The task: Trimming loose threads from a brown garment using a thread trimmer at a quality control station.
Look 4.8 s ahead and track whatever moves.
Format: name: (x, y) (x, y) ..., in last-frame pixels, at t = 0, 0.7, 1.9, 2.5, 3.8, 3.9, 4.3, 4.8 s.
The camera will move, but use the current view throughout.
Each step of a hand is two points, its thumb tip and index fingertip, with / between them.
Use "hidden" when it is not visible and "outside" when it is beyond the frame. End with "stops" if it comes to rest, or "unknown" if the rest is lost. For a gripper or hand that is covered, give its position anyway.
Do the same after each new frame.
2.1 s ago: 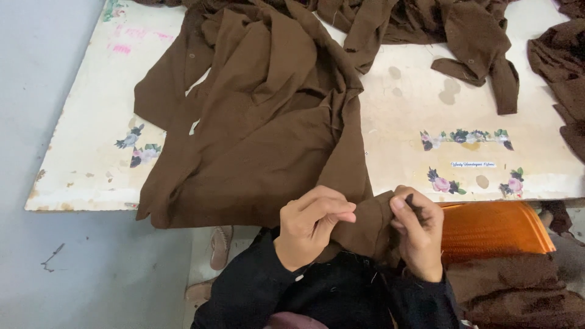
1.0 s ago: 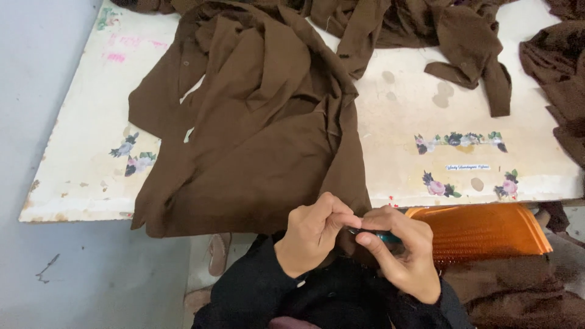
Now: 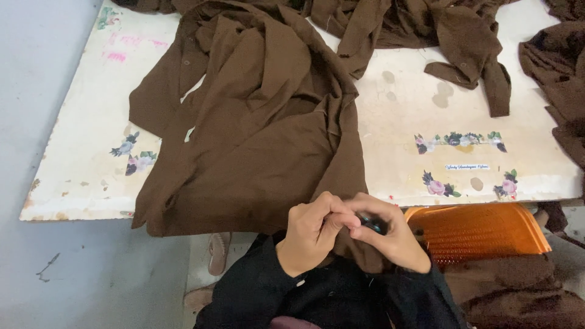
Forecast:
black and teal thread trimmer: (370, 222) (391, 265) (427, 232) (393, 254) (401, 241) (401, 241) (401, 243) (402, 237)
left hand: (344, 214)/(353, 221) (334, 216)/(337, 228) (377, 233)/(364, 224) (365, 226)/(365, 226) (356, 220)/(360, 220) (355, 219)/(361, 218) (356, 220)/(361, 219) (362, 226)/(361, 225)
right hand: (348, 229)/(337, 213) (381, 234)/(372, 231) (394, 219)/(394, 219) (363, 222)/(369, 213) (373, 227)/(378, 216) (374, 227)/(377, 216) (372, 226)/(375, 216) (376, 217)/(370, 214)

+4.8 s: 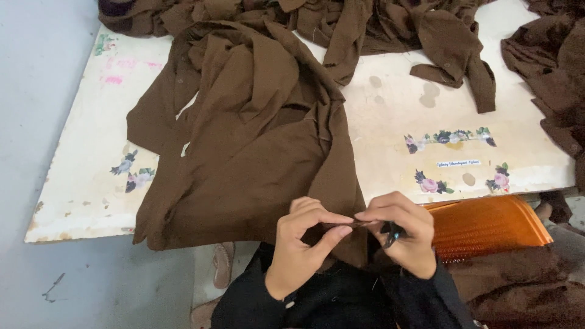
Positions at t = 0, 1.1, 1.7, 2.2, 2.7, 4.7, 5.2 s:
brown long-sleeved shirt: (247, 142) (250, 138) (247, 135) (248, 134) (247, 133) outside (326, 126)
black and teal thread trimmer: (391, 235) (375, 247) (392, 225) (382, 228) (377, 224) hidden (524, 181)
left hand: (351, 227)/(350, 225) (333, 211)/(334, 204) (339, 217)/(334, 207) (342, 219)/(336, 208) (346, 225)/(340, 208) outside (175, 148)/(182, 146)
right hand: (365, 217)/(359, 215) (344, 221)/(350, 211) (364, 213)/(364, 222) (370, 232)/(378, 214) (363, 229)/(363, 217) unknown

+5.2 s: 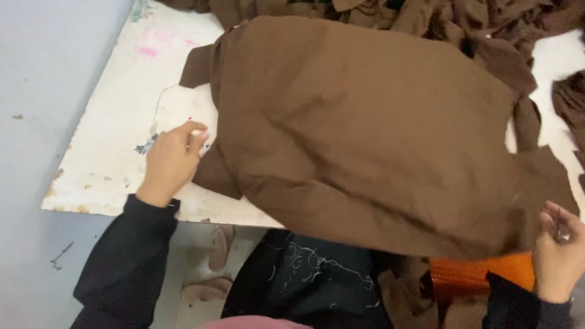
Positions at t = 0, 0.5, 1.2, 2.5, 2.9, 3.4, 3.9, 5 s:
brown long-sleeved shirt: (366, 137) (363, 134) (358, 143) (356, 143) (354, 147) (355, 148) (351, 150) (347, 158)
black and teal thread trimmer: (559, 230) (368, 178) (317, 281) (396, 198) (399, 238) (354, 247) (348, 258) (340, 269)
left hand: (207, 133)/(213, 132) (307, 188)/(297, 149) (288, 119)/(285, 126) (333, 218)/(329, 223) (322, 234)/(324, 241) (330, 247)/(338, 250) (332, 260)/(333, 261) (336, 293)/(334, 293)
right hand: (542, 216)/(544, 206) (350, 171)/(352, 156) (324, 271)/(300, 259) (388, 192)/(389, 181) (377, 229)/(390, 207) (339, 234)/(344, 226) (339, 248)/(345, 237) (331, 264)/(338, 254)

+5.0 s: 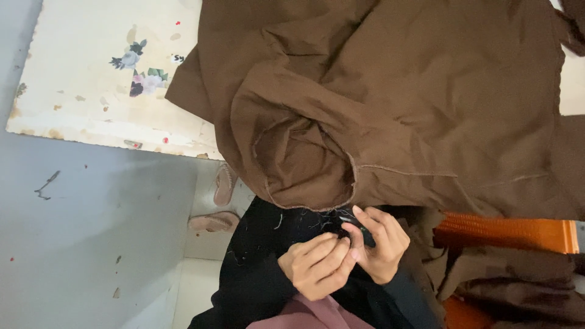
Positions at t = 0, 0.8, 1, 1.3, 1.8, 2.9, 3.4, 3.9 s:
brown long-sleeved shirt: (379, 96) (381, 100) (382, 99) (384, 96) (384, 96) (384, 96) (389, 88) (385, 80)
black and teal thread trimmer: (356, 226) (345, 230) (331, 231) (338, 228) (378, 217) (391, 222) (376, 203) (410, 194)
left hand: (354, 255)/(351, 255) (349, 272)/(344, 273) (350, 272)/(347, 273) (343, 276)/(338, 276) (316, 212)/(323, 191) (299, 225)/(285, 211) (273, 198)/(248, 196) (215, 168)/(213, 159)
right hand: (346, 220)/(357, 210) (329, 228)/(342, 212) (320, 232)/(328, 218) (328, 222)/(332, 213) (368, 198)/(378, 185) (371, 206)/(369, 200) (353, 189)/(366, 170) (403, 185)/(408, 174)

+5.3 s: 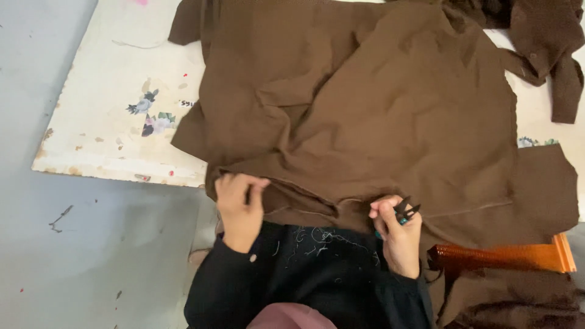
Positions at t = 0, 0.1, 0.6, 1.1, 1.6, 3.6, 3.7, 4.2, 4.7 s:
brown long-sleeved shirt: (361, 114) (356, 114) (356, 115) (331, 124) (324, 138) (380, 145) (381, 148) (371, 148) (371, 146)
black and teal thread trimmer: (402, 214) (408, 218) (374, 238) (446, 236) (514, 210) hidden hidden (418, 162) (320, 170)
left hand: (258, 181)/(265, 185) (232, 175)/(241, 176) (300, 186)/(287, 206) (210, 186)/(211, 206) (223, 229)/(219, 248) (213, 168)/(204, 154) (273, 168)/(267, 151) (284, 134)/(273, 116) (271, 121)/(268, 132)
right hand: (382, 200)/(374, 206) (384, 205)/(377, 206) (352, 228)/(345, 220) (423, 218)/(424, 207) (501, 204)/(513, 191) (552, 206)/(562, 195) (498, 205)/(500, 177) (410, 156)/(413, 141) (314, 170)/(312, 164)

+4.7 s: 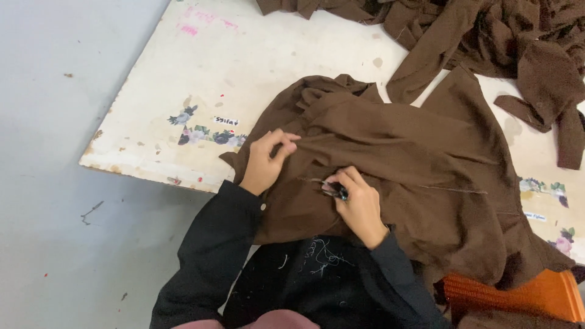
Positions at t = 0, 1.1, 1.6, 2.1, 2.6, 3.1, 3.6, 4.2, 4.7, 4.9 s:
brown long-sleeved shirt: (384, 174) (357, 169) (353, 170) (353, 168) (357, 170) (355, 170) (356, 170) (360, 171) (374, 164) (374, 164)
black and teal thread trimmer: (335, 190) (416, 186) (413, 189) (433, 194) (334, 231) (335, 232) (342, 231) (345, 207) (380, 168) (382, 169)
left hand: (296, 142)/(292, 151) (224, 151)/(216, 127) (327, 202)/(324, 197) (312, 207)/(313, 213) (319, 215)/(316, 223) (323, 221)/(319, 229) (330, 231)/(329, 237) (222, 212)/(202, 198) (279, 162)/(284, 146) (282, 178)/(284, 169)
right hand: (330, 190)/(329, 184) (411, 182)/(411, 166) (410, 182)/(411, 166) (428, 178)/(425, 170) (340, 231)/(328, 227) (341, 228)/(332, 232) (346, 217)/(328, 221) (339, 210)/(342, 185) (381, 177)/(380, 161) (380, 177)/(381, 161)

